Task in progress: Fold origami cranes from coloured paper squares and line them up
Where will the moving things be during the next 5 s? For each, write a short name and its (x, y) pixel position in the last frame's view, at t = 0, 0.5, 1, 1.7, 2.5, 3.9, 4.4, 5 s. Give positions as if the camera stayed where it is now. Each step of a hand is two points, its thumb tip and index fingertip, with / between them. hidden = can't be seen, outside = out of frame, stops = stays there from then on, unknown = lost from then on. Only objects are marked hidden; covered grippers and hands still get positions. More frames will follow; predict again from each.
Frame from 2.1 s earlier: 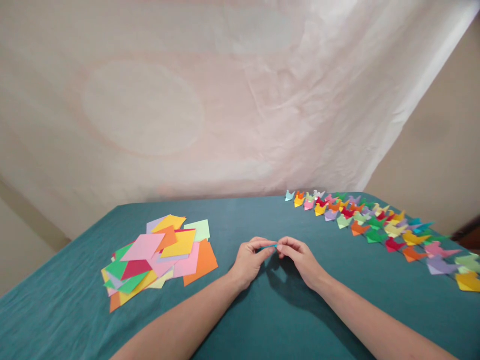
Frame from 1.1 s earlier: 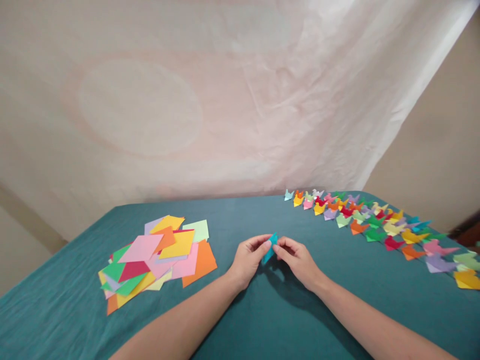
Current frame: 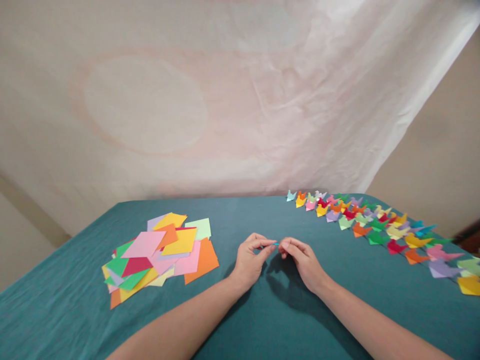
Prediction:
teal folded paper crane: (276, 245) (277, 247) (276, 246) (278, 248) (277, 249) (273, 258) (272, 259) (274, 262)

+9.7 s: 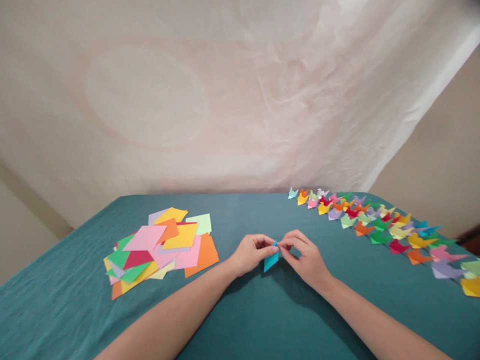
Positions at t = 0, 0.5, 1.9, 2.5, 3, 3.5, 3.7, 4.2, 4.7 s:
left hand: (280, 251)/(279, 249) (280, 250)/(280, 250) (278, 247)/(280, 248) (278, 246)/(280, 247) (279, 248)/(279, 248) (278, 246)/(278, 247) (278, 245)/(278, 247) (277, 244)/(275, 245) (275, 240)/(274, 243)

